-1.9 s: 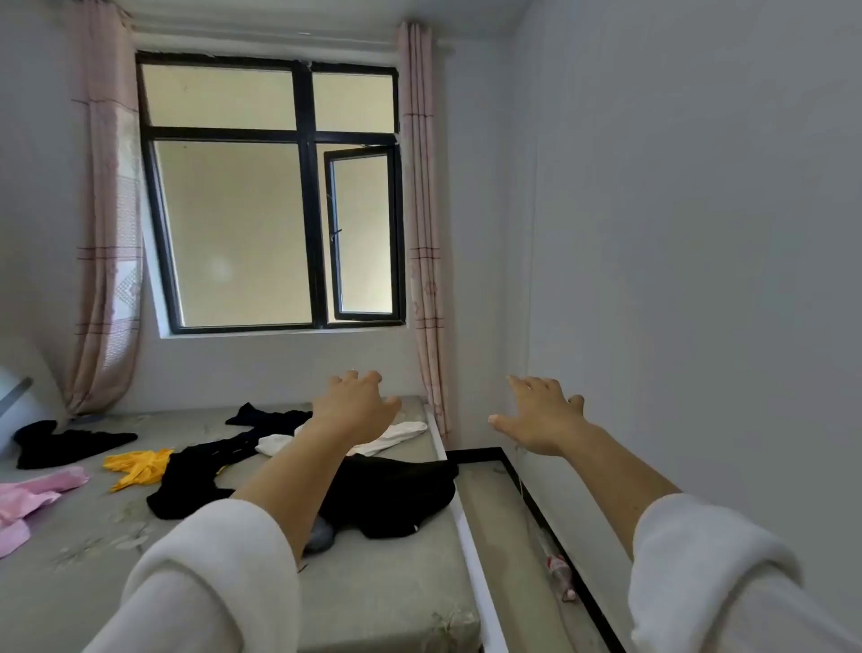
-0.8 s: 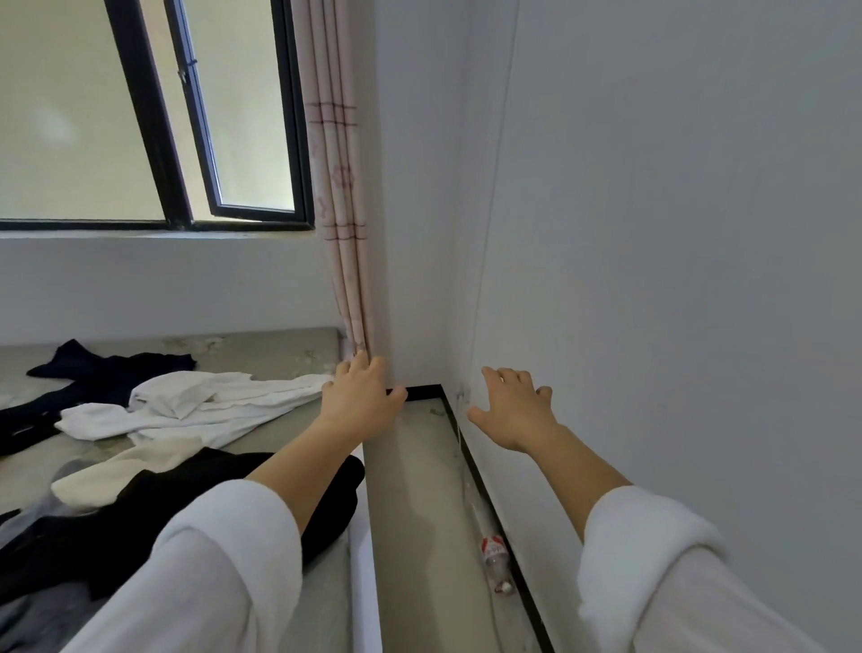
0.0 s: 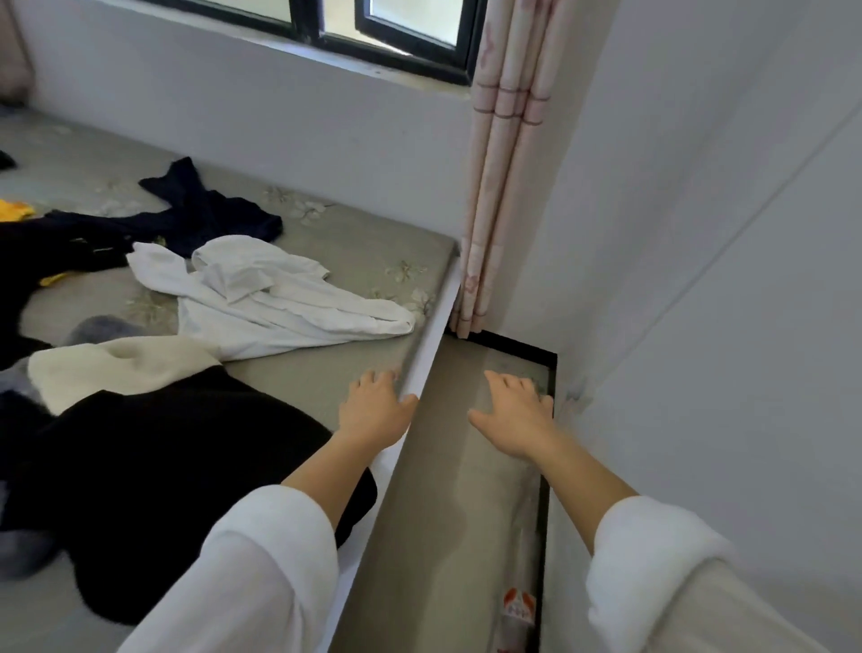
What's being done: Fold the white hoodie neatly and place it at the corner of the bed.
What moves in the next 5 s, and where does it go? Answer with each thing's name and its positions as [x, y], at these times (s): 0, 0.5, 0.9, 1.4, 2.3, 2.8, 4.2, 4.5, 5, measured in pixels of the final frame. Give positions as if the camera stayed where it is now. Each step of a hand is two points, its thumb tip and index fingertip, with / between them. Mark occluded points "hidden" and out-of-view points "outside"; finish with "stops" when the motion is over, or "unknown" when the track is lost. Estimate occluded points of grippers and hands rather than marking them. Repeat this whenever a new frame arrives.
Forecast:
white sweatshirt: [263, 299] [263, 299] [263, 299] [263, 299] [297, 282] [327, 292] [328, 306] [325, 311] [322, 285]
left hand: [410, 391]/[391, 369] [334, 313]/[320, 319] [312, 311]/[297, 321] [306, 329]/[281, 333] [335, 319]/[331, 316] [330, 333]/[333, 342] [258, 328]/[240, 313] [257, 352]/[233, 354] [246, 302]/[253, 302]
right hand: [470, 405]/[486, 367] [397, 303]/[402, 284] [357, 285]/[355, 274] [332, 314]/[321, 305] [355, 282]/[356, 277] [377, 267]/[377, 268] [307, 275]/[298, 252] [296, 272]/[282, 264] [290, 223]/[303, 223]

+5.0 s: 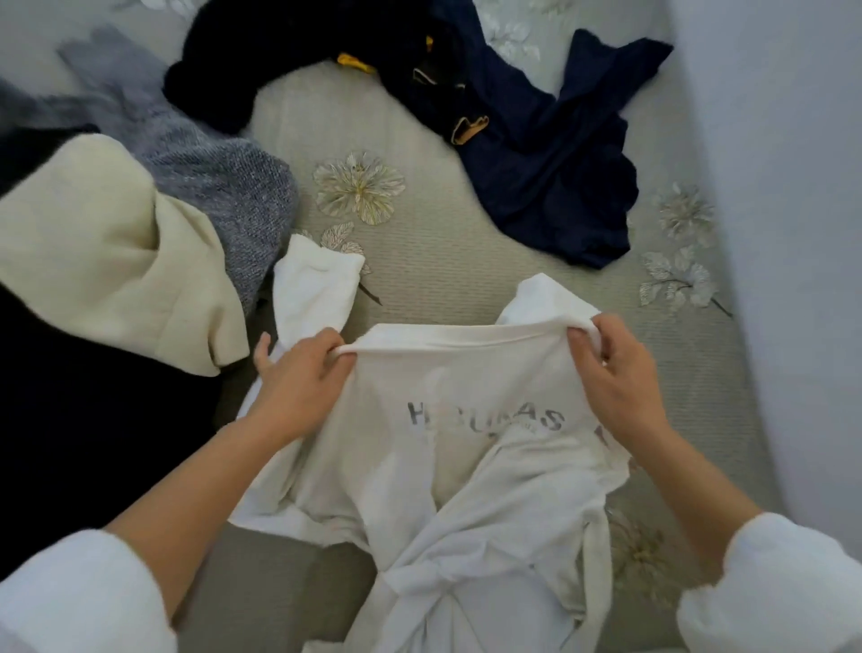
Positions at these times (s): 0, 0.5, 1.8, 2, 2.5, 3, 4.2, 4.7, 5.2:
white sweatshirt: [451, 471] [630, 553] outside outside outside [601, 433] [613, 457] outside [837, 96]

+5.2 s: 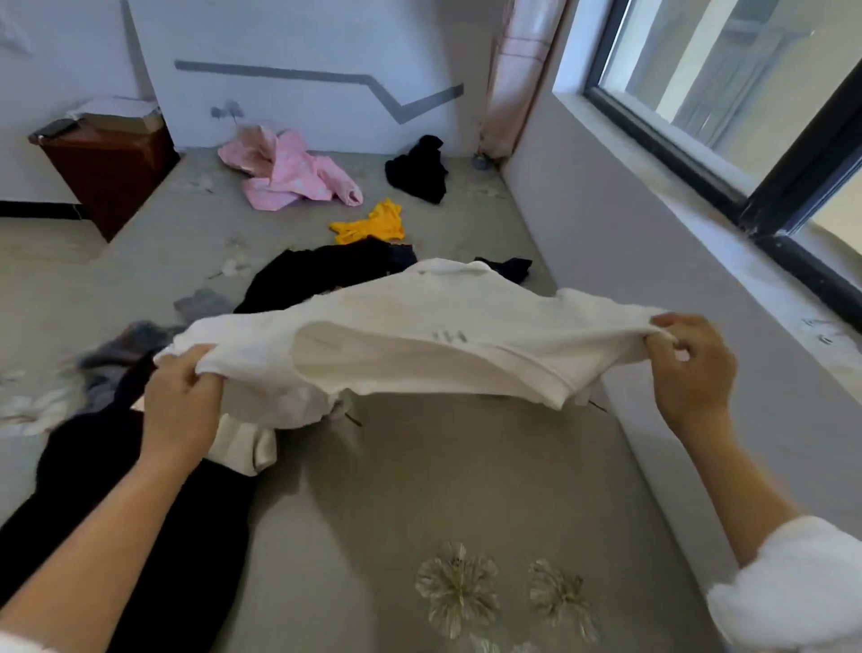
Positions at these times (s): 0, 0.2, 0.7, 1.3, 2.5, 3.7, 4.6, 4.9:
white sweatshirt: [424, 330] [405, 445] [404, 506] [403, 496] [420, 463] [412, 429] [406, 460] [414, 468]
left hand: [216, 364]/[236, 350] [261, 540]/[281, 514] outside/[281, 620] outside [375, 399]/[378, 376] [308, 329]/[304, 337] [435, 510]/[429, 483] [501, 574]/[498, 543]
right hand: [654, 333]/[643, 347] [579, 465]/[589, 492] [570, 626]/[570, 615] outside [494, 402]/[483, 383] [531, 350]/[522, 354] [507, 469]/[511, 453] [564, 481]/[582, 493]

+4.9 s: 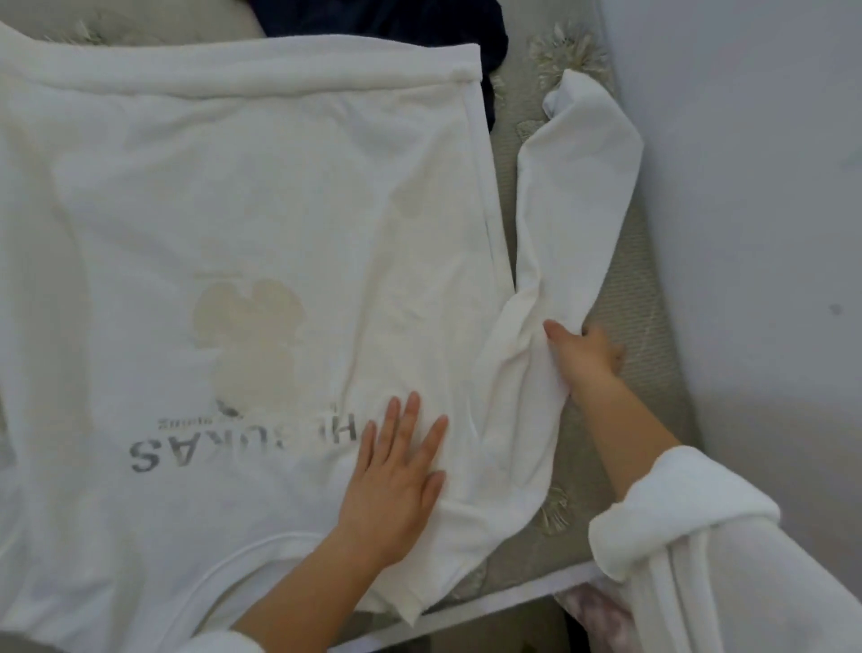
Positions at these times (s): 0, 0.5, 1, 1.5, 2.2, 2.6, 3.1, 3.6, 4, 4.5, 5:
white sweatshirt: [283, 310] [326, 321] [337, 325] [289, 339] [309, 320] [309, 323] [292, 330] [292, 344] [282, 344] [237, 346] [211, 342]
left hand: [435, 471]/[435, 420] [532, 515]/[520, 449] [549, 515]/[551, 432] [498, 527]/[516, 483] [150, 163]/[161, 158] [244, 300]/[242, 301] [530, 463]/[535, 478] [509, 489]/[519, 493] [73, 577]/[79, 546] outside outside
right hand: [551, 319]/[573, 331] [656, 391]/[672, 385] [743, 243]/[706, 218] [440, 379]/[422, 323] [465, 318]/[468, 295] [481, 305]/[500, 269] [535, 322]/[529, 313] [501, 380]/[498, 324] [304, 482]/[295, 419] [216, 514]/[206, 432] [203, 477]/[205, 451]

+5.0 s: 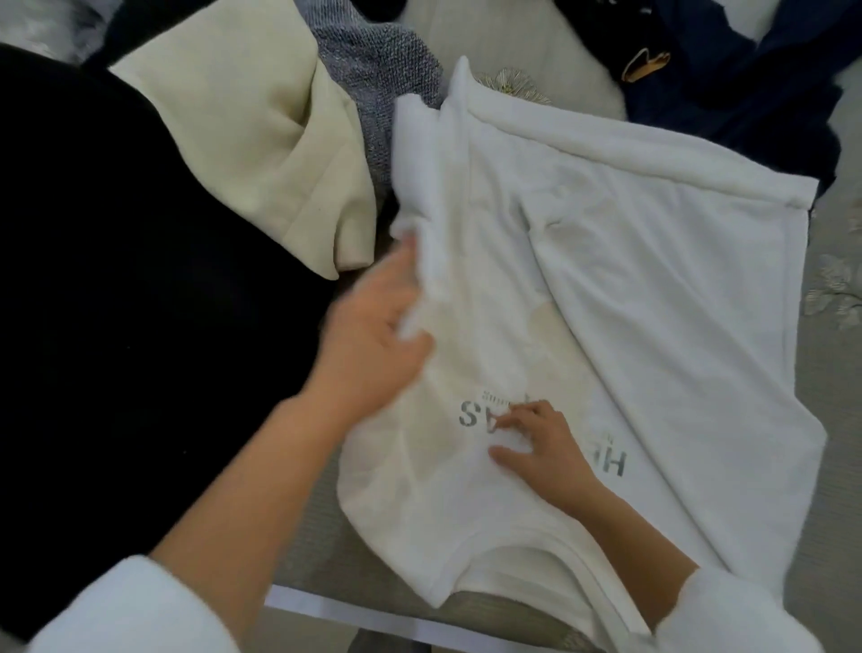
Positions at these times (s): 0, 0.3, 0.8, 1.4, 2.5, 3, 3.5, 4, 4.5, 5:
white sweatshirt: [579, 350] [569, 339] [538, 342] [568, 357] [580, 359] [591, 371] [582, 395] [590, 400] [601, 529] [602, 497]
left hand: [424, 333]/[440, 300] [450, 444]/[462, 401] [434, 405]/[444, 352] [435, 415]/[454, 377] [410, 344]/[374, 317] [388, 428]/[385, 432] [409, 569]/[417, 493] [406, 536]/[438, 509] outside [472, 504]/[468, 462]
right hand: [492, 444]/[496, 424] [540, 332]/[541, 325] [485, 174]/[482, 184] [563, 302]/[571, 267] [623, 347]/[652, 346] [537, 429]/[540, 429] [630, 628]/[616, 570] [712, 596]/[709, 526] outside [810, 534]/[811, 549]

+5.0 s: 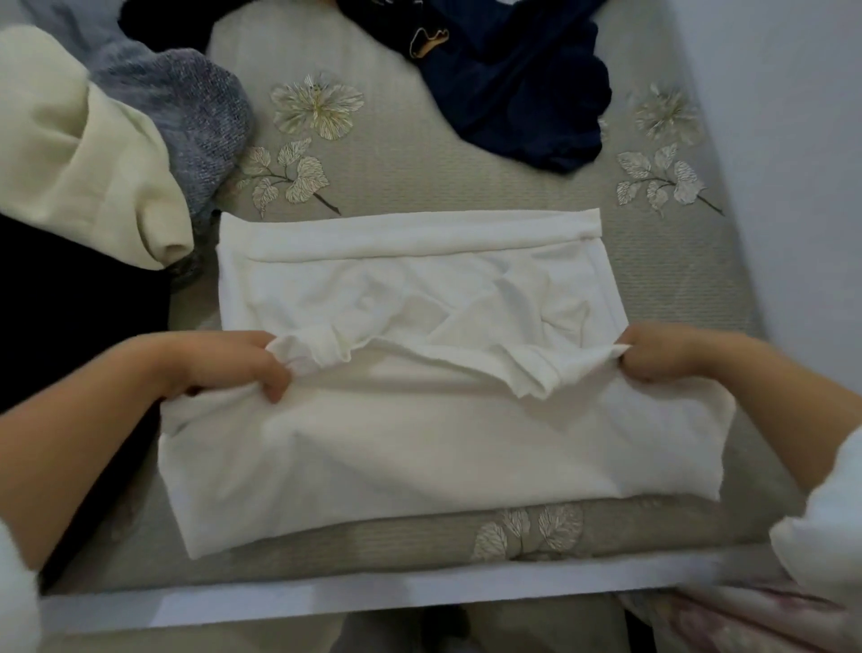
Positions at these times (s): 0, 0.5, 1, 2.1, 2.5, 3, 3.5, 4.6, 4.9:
white sweatshirt: [438, 384] [415, 327] [423, 320] [419, 323] [436, 312] [339, 319] [323, 325] [300, 328] [307, 326]
left hand: [280, 404]/[304, 388] [300, 262]/[286, 232] [376, 333]/[360, 299] [525, 353]/[504, 316] [525, 347]/[509, 306] [271, 334]/[309, 328] [298, 366]/[277, 353] [214, 395]/[207, 390] [230, 396]/[231, 382]
right hand: [636, 365]/[633, 374] [529, 273]/[546, 239] [451, 346]/[454, 307] [610, 323]/[635, 306] [608, 294]/[577, 296] [324, 292]/[312, 266] [323, 329]/[315, 324] [373, 318]/[409, 297] [388, 323]/[394, 329]

